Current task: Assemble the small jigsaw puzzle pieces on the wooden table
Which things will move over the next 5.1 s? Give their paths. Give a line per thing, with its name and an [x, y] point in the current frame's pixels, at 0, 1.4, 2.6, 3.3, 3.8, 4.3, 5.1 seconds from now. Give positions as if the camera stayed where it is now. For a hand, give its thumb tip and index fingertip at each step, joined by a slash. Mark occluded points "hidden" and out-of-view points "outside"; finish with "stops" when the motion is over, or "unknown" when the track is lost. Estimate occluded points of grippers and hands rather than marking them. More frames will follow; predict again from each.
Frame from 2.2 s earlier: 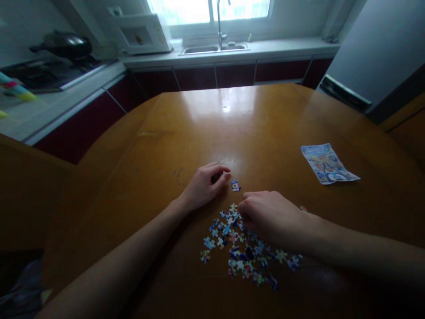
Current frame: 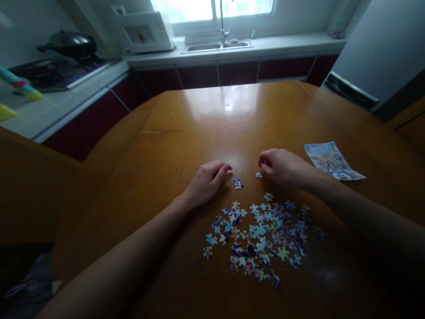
left hand: [228, 167]/[232, 172] [234, 175]/[232, 174] [239, 187]/[238, 180] [231, 168]/[233, 169] [233, 171]/[233, 170] [234, 172]/[234, 172] [234, 174]/[233, 168]
right hand: [263, 166]/[262, 171] [267, 157]/[264, 159] [267, 157]/[263, 158] [268, 155]/[265, 158] [298, 183]/[294, 181] [301, 240]/[300, 244] [304, 258]/[311, 269]

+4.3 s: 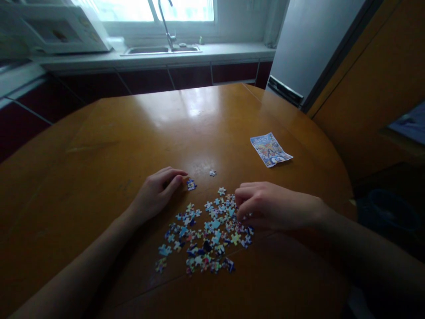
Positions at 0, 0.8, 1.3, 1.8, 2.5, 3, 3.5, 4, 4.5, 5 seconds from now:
dark blue patterned puzzle piece: hidden hidden [188, 170] [187, 182] stops
left hand: [183, 177]/[187, 178] [185, 180]/[185, 173] [187, 189]/[186, 187] [187, 191]/[184, 183] [187, 191]/[189, 185] [180, 179]/[184, 182] [181, 183]/[187, 182] [182, 184]/[186, 182] [188, 193]/[188, 179] [187, 193]/[189, 179]
right hand: [243, 225]/[243, 229] [246, 240]/[250, 247] [192, 170]/[191, 172] [191, 178]/[188, 182] [196, 169]/[192, 175] [196, 176]/[191, 184] [214, 147]/[207, 150] [211, 148]/[205, 152] stops

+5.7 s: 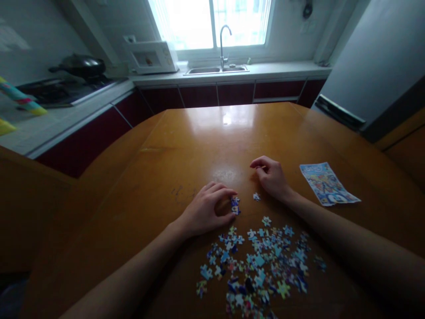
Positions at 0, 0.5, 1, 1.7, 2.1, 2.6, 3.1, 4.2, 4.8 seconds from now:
pale blue puzzle piece: [256, 196] [256, 196] [252, 197] [244, 188] [235, 195] [233, 194] [233, 197] stops
left hand: [233, 215]/[238, 198] [234, 212]/[237, 197] [235, 215]/[237, 200] [229, 198]/[230, 200] [230, 199]/[232, 191] [231, 199]/[228, 198] [231, 200]/[235, 191] [231, 204]/[231, 211] [232, 205]/[231, 212]
right hand: [258, 168]/[251, 168] [262, 197]/[262, 197] [256, 197]/[255, 198] [246, 191]/[246, 190] [236, 192]/[238, 198] [234, 190]/[233, 193] [233, 195]/[231, 187] [239, 199]/[238, 202] [243, 198]/[237, 204]

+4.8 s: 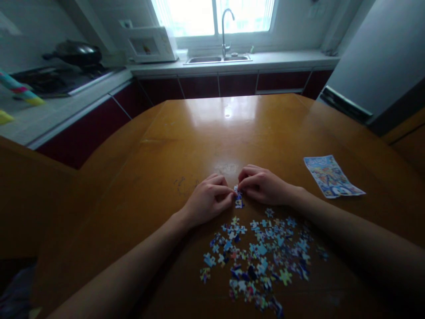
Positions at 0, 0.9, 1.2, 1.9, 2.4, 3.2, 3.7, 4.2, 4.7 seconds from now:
left hand: [235, 196]/[234, 203] [231, 190]/[234, 195] [232, 189]/[236, 194] [227, 188]/[235, 187] [226, 187]/[235, 188] [227, 188]/[234, 189] stops
right hand: [246, 190]/[239, 195] [249, 182]/[242, 191] [248, 184]/[241, 192] [249, 180]/[242, 187] [249, 180]/[242, 187] [252, 174]/[245, 182] stops

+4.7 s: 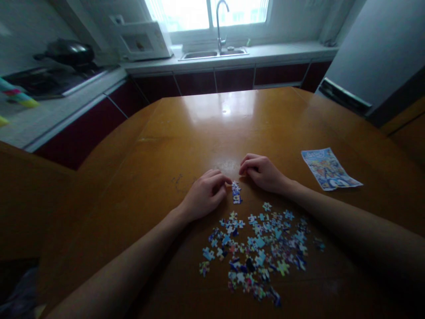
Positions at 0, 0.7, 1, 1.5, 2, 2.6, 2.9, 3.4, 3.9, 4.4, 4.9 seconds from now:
left hand: [224, 186]/[231, 187] [224, 186]/[232, 188] [224, 186]/[232, 188] [224, 186]/[232, 188] [224, 186]/[232, 188] [224, 187]/[232, 188] [224, 188]/[230, 190] [235, 207]/[224, 218] [235, 206]/[220, 217] [235, 206]/[219, 217] [233, 197]/[221, 211]

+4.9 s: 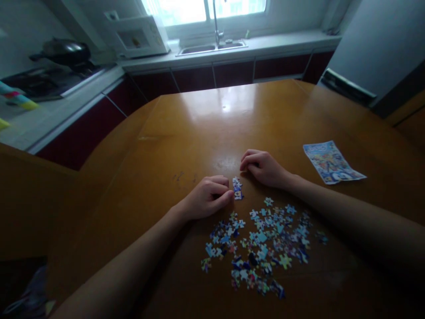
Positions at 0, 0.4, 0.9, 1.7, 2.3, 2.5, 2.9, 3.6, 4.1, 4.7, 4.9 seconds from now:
left hand: [233, 193]/[222, 207] [232, 193]/[230, 204] [231, 191]/[239, 193] [229, 180]/[232, 186] stops

